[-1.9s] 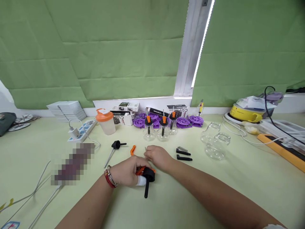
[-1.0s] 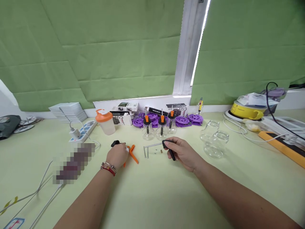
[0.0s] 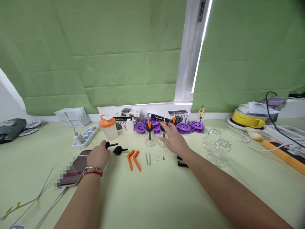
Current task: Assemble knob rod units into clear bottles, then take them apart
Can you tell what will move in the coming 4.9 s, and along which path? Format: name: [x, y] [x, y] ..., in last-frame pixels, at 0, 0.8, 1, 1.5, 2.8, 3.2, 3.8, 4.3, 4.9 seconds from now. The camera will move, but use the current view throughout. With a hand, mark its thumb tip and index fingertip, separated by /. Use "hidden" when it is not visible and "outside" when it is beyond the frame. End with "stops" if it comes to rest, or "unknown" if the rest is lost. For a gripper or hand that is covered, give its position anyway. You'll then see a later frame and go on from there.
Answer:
clear bottle: [163, 140] [166, 140] [170, 157] [148, 207] [144, 199] [143, 195] [142, 195] [138, 192] [138, 175]
black pump head with metal rod: [163, 127] [167, 126] [168, 137] [151, 172] [145, 166] [144, 163] [143, 163] [140, 161] [130, 153]
orange trigger lever: [166, 124] [168, 123] [167, 134] [149, 165] [156, 167] [155, 165] [155, 164] [152, 163] [140, 150]
black plastic tube: hidden hidden hidden [146, 200] [143, 192] [142, 189] [141, 189] [138, 187] [137, 172]
left hand: [109, 147]/[107, 142] [114, 145]/[110, 145] [134, 148]/[133, 139] [158, 168]/[161, 163] [150, 158]/[154, 159] [148, 157]/[153, 157] [147, 155]/[152, 156] [143, 153]/[149, 156] [133, 147]/[135, 147]
right hand: [162, 138]/[161, 124] [164, 130]/[166, 123] [163, 144]/[165, 132] [160, 175]/[157, 168] [168, 156]/[171, 161] [169, 152]/[170, 161] [167, 157]/[169, 158] [166, 152]/[166, 158] [165, 164]/[166, 169]

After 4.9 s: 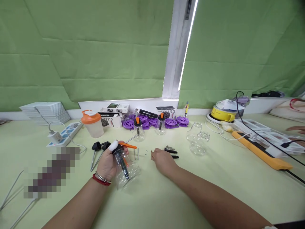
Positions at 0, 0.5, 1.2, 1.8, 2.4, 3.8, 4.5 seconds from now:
clear bottle: [126, 170] [132, 166] [146, 157] [151, 161] [163, 172] [212, 154] [205, 142]
black pump head with metal rod: [117, 149] [116, 149] [125, 154] [132, 159] [141, 171] [136, 156] [136, 155]
orange trigger lever: [128, 146] [126, 142] [131, 143] [136, 145] [150, 157] [136, 145] [137, 146]
black plastic tube: [124, 169] [129, 164] [145, 156] [148, 163] [162, 172] [155, 153] [154, 155]
right hand: [153, 157]/[154, 162] [150, 152]/[149, 159] [151, 173]/[149, 148] [152, 167]/[150, 150] [171, 184]/[170, 191] [207, 159]/[217, 153] [203, 143]/[215, 135]

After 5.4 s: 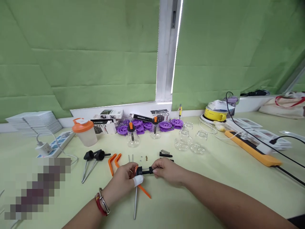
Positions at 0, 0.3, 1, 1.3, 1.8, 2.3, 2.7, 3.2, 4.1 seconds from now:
black pump head with metal rod: [139, 172] [138, 170] [134, 168] [132, 168] [132, 167] [132, 167] [132, 167] [132, 167] [138, 174]
orange trigger lever: [144, 191] [145, 186] [140, 185] [138, 184] [138, 183] [138, 183] [138, 183] [138, 183] [145, 179]
black plastic tube: [152, 170] [152, 166] [146, 164] [143, 163] [142, 163] [142, 163] [143, 163] [142, 164] [156, 165]
left hand: [143, 177]/[142, 172] [143, 173]/[141, 177] [139, 171]/[138, 174] [137, 170]/[137, 172] [137, 170]/[137, 172] [137, 170]/[136, 172] [137, 170]/[137, 172] [137, 170]/[138, 171] [132, 177]/[134, 173]
right hand: [154, 171]/[153, 173] [154, 168]/[151, 162] [146, 169]/[145, 164] [145, 168]/[143, 164] [145, 168]/[143, 164] [145, 167]/[144, 165] [145, 167]/[143, 164] [144, 167]/[143, 161] [157, 167]/[158, 168]

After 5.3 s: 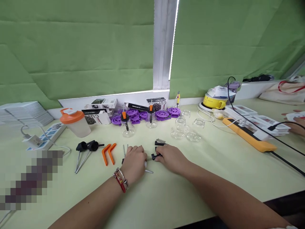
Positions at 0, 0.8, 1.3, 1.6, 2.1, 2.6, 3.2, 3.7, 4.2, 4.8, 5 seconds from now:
orange trigger lever: hidden hidden hidden [134, 165] [134, 165] [134, 165] [134, 165] [137, 163] [134, 176] [134, 182] [134, 183]
black plastic tube: [155, 156] [154, 154] [153, 154] [153, 154] [163, 153] [164, 152] [164, 152] [161, 153] stops
small metal spring: [149, 158] [149, 156] [149, 149] [156, 135] [157, 134] [157, 136] [160, 135] [158, 138] [161, 141] stops
left hand: [143, 161]/[145, 165] [138, 159]/[144, 163] [138, 154]/[145, 155] [142, 160]/[152, 159] [154, 170]/[162, 162] [154, 169]/[163, 161] [153, 169]/[162, 161] [132, 158]/[126, 162] [119, 174]/[120, 171] [121, 175]/[125, 170] [127, 175]/[129, 164]
right hand: [157, 158]/[159, 158] [156, 155]/[160, 157] [152, 152]/[149, 149] [156, 139]/[154, 135] [156, 136]/[154, 134] [156, 139]/[154, 135] [161, 135]/[157, 134] [158, 137]/[155, 137] [143, 160]/[137, 161] [138, 156]/[133, 155] [137, 164]/[134, 167]

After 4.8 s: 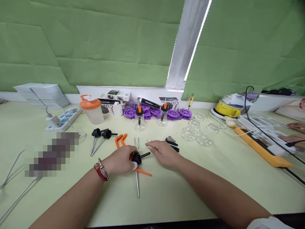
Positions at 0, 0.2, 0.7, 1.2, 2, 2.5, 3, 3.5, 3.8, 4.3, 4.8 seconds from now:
black pump head with metal rod: [137, 158] [141, 159] [147, 160] [149, 152] [161, 139] [158, 152] [141, 168] [142, 169] [143, 170] [144, 171] [145, 168]
orange trigger lever: [143, 172] [144, 173] [148, 170] [142, 161] [141, 159] [138, 158] [139, 154] [145, 156] [148, 155] [151, 168] [147, 172]
thin metal pin: hidden hidden hidden hidden [134, 148] [133, 147] [137, 148] [139, 154] [139, 154] [134, 141] [135, 142]
left hand: [134, 164]/[137, 160] [140, 165]/[141, 155] [144, 157]/[143, 158] [132, 149]/[132, 152] [130, 149]/[131, 152] [128, 147]/[130, 149] [132, 147]/[133, 151] [133, 152]/[136, 155] [128, 151]/[132, 155] [131, 147]/[131, 148] [146, 151]/[150, 152]
right hand: [150, 149]/[145, 148] [149, 156]/[146, 158] [154, 158]/[152, 156] [154, 156]/[153, 154] [163, 145]/[163, 146] [158, 157]/[156, 157] [146, 169]/[144, 173] [150, 170]/[149, 173] [155, 171]/[151, 173] [154, 172]/[152, 174] [151, 168]/[144, 171]

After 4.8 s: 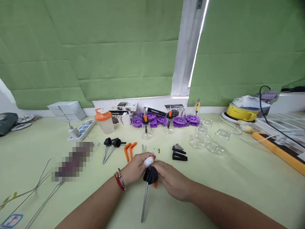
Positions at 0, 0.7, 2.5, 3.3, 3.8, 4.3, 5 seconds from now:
black pump head with metal rod: [151, 175] [151, 177] [100, 148] [101, 144] stops
orange trigger lever: [154, 180] [118, 158] [127, 146] stops
clear spray bottle with black and orange pump: [146, 127] [146, 127] [146, 127] [147, 125] [146, 131] [142, 176] [140, 175]
left hand: [152, 158]/[157, 159] [121, 147]/[121, 147] [104, 141]/[100, 144] [149, 126]/[148, 113] [145, 122]/[146, 114] [146, 144]/[149, 149] [144, 143]/[148, 149]
right hand: [158, 176]/[151, 178] [158, 176]/[144, 165] [156, 169]/[149, 166] [155, 186]/[151, 177] [160, 166]/[158, 169] [167, 142]/[170, 154] [163, 145]/[165, 152]

